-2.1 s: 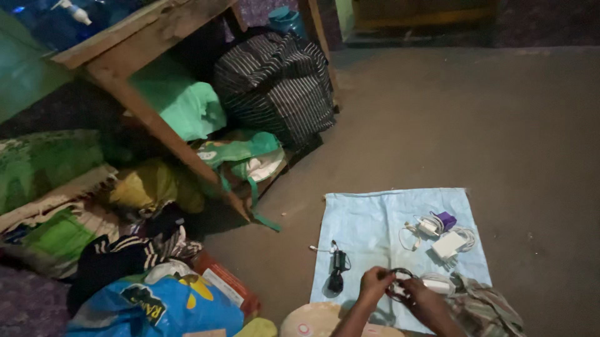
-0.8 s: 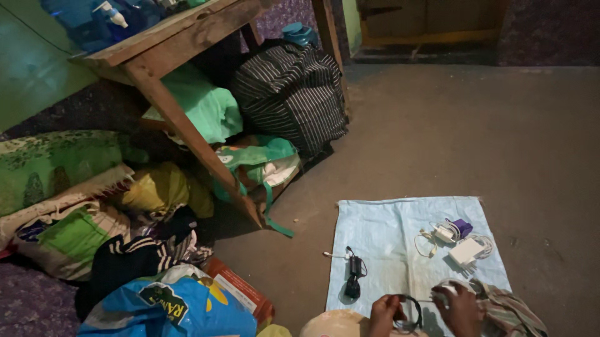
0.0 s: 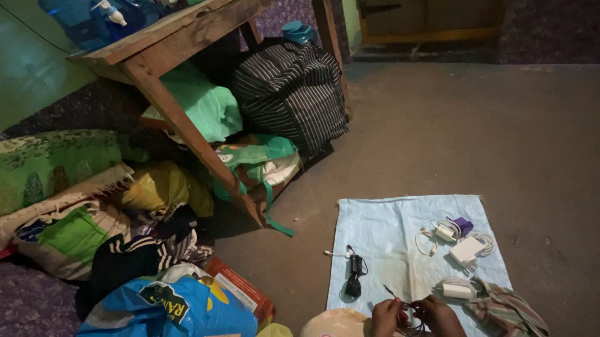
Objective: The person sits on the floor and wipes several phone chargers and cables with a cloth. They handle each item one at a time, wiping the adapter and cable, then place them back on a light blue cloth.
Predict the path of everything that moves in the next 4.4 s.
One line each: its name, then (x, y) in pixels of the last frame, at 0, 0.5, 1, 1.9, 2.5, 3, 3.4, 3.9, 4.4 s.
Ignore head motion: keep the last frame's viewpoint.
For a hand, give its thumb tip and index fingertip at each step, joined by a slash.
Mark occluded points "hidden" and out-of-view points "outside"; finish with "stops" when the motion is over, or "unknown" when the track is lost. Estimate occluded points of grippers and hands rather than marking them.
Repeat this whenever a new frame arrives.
thin black USB cable: (406, 314) (406, 313) (411, 304) (416, 317) (407, 303) (395, 275) (395, 295) (418, 301) (432, 274)
left hand: (401, 290)/(409, 302) (391, 287)/(400, 295) (378, 284)/(389, 289) (414, 306)/(408, 297) (395, 289)/(391, 286) (362, 281)/(363, 282) (355, 273)/(356, 281) (389, 299)/(385, 311) (347, 286)/(363, 279)
right hand: (411, 309)/(408, 297) (409, 313)/(406, 296) (416, 294)/(418, 295) (409, 303)/(404, 298) (418, 289)/(413, 288) (479, 268)/(468, 269) (474, 265)/(464, 267) (429, 299)/(431, 294) (485, 264)/(487, 258)

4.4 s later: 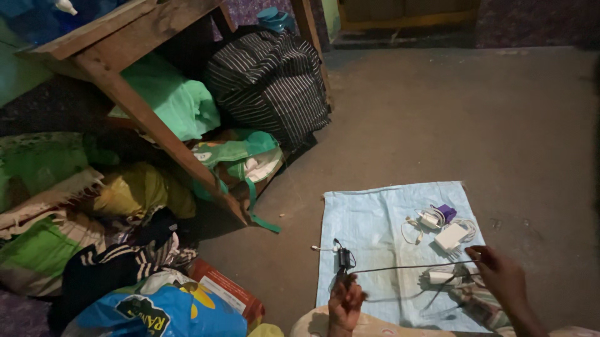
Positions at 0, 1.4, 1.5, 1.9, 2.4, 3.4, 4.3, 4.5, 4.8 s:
thin black USB cable: (422, 268) (428, 263) (420, 260) (396, 265) (396, 256) (397, 256) (396, 257) (406, 250) (414, 252)
striped wiping cloth: (478, 298) (478, 298) (478, 298) (478, 292) (401, 292) (405, 275) (399, 282) (407, 284) (424, 284)
left hand: (339, 284)/(354, 277) (384, 291)/(385, 300) (379, 283)/(383, 292) (362, 277)/(367, 273) (392, 282)/(398, 279) (413, 292)/(412, 285) (402, 300)/(399, 292) (402, 298)/(401, 293) (411, 303)/(407, 298)
right hand: (471, 255)/(473, 250) (453, 255)/(453, 248) (470, 248)/(479, 251) (469, 286)/(482, 285) (404, 290)/(404, 270) (406, 284)/(403, 272) (403, 287)/(400, 281) (398, 294)/(396, 291) (424, 277)/(416, 273)

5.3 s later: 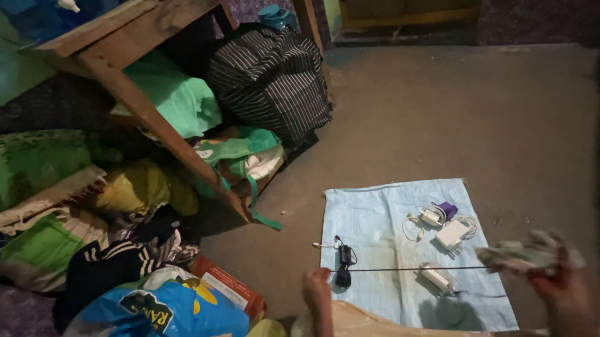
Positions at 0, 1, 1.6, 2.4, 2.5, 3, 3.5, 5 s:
thin black USB cable: (408, 269) (405, 286) (391, 269) (385, 259) (386, 263) (381, 264) (407, 263) (384, 257)
striped wiping cloth: (527, 255) (435, 271) (488, 254) (493, 248) (500, 254) (421, 264) (467, 249) (422, 274)
left hand: (325, 274)/(326, 271) (414, 303)/(416, 309) (319, 270)/(325, 270) (357, 259)/(363, 268) (353, 262)/(361, 270) (415, 302)/(413, 307) (394, 276)/(401, 283) (406, 283)/(406, 279)
right hand: (568, 253)/(553, 249) (448, 264)/(443, 255) (501, 239)/(492, 234) (520, 239)/(507, 239) (532, 243)/(516, 242) (415, 277)/(413, 272) (495, 250)/(483, 243) (414, 274)/(406, 278)

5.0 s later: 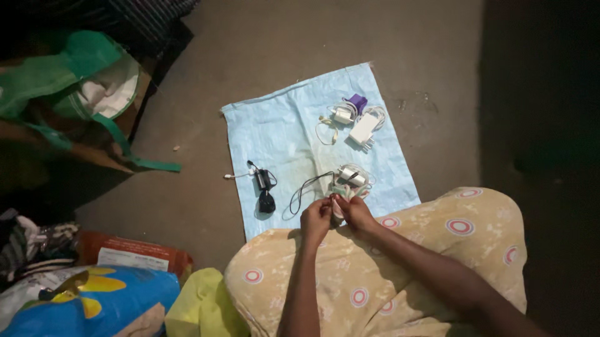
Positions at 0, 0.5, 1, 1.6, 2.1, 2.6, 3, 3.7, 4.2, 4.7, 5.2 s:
thin black USB cable: (305, 187) (314, 185) (310, 209) (301, 167) (303, 179) (293, 181) (324, 191) (319, 197) (325, 198) (321, 193) (315, 195)
striped wiping cloth: (343, 197) (347, 189) (392, 166) (414, 190) stops
left hand: (329, 206)/(329, 202) (342, 222)/(346, 221) (250, 245)/(253, 245) (311, 213)/(313, 209) (321, 217)/(321, 218) (318, 219)/(321, 224) (320, 223)/(322, 228) (317, 221)/(319, 227) (322, 221)/(325, 227) (320, 221)/(322, 227) (315, 221)/(316, 227)
right hand: (336, 195)/(329, 200) (364, 170)/(359, 170) (415, 142)/(412, 140) (352, 189)/(341, 172) (332, 218)/(323, 211) (331, 216)/(320, 212) (367, 178)/(360, 163) outside outside outside outside/(332, 331)

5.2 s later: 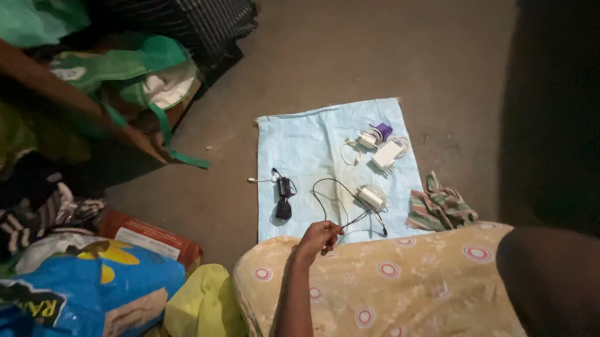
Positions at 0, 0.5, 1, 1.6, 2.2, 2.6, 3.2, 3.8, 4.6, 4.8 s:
thin black USB cable: (342, 203) (327, 198) (333, 194) (342, 207) (353, 203) (361, 181) (354, 186) (351, 191) (346, 216) (348, 215)
left hand: (339, 228)/(339, 235) (332, 221)/(336, 225) (338, 225)/(342, 230) (336, 224)/(340, 230) (319, 218)/(323, 224) (333, 221)/(338, 227) (322, 214)/(329, 221) (312, 210)/(321, 216) (344, 222)/(347, 227) (337, 220)/(343, 229)
right hand: (404, 297)/(373, 281) (355, 227)/(345, 206) (354, 223)/(346, 216) (379, 203)/(369, 202) (416, 191)/(418, 172) (355, 215)/(349, 208) (370, 194)/(362, 192) (381, 172)/(387, 168) (352, 225)/(351, 218) (355, 215)/(355, 211)

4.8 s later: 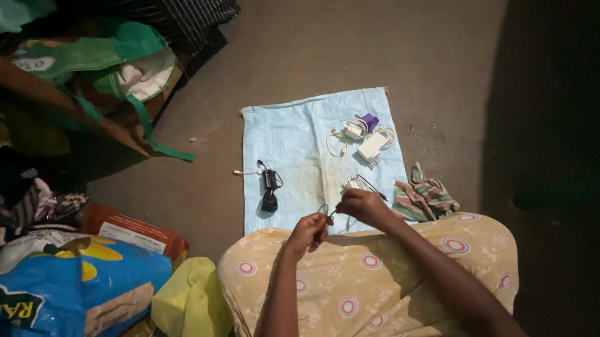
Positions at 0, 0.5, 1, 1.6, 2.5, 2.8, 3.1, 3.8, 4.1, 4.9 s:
thin black USB cable: (333, 212) (328, 207) (325, 208) (325, 206) (328, 208) (330, 214) (321, 210) (295, 199) (270, 204) (324, 224)
left hand: (322, 217)/(329, 226) (307, 213)/(314, 219) (304, 208)/(312, 214) (311, 210)/(321, 216) (316, 213)/(325, 220) (315, 217)/(320, 225) (290, 203)/(302, 214) (263, 212)/(264, 216) (243, 211)/(244, 203) (303, 212)/(306, 228)
right hand: (340, 212)/(340, 208) (337, 214)/(331, 200) (337, 208)/(333, 199) (343, 204)/(340, 201) (341, 218)/(327, 214) (334, 209)/(325, 202) (332, 205)/(326, 200) (338, 200)/(335, 194) (344, 210)/(338, 209) (330, 210)/(324, 205)

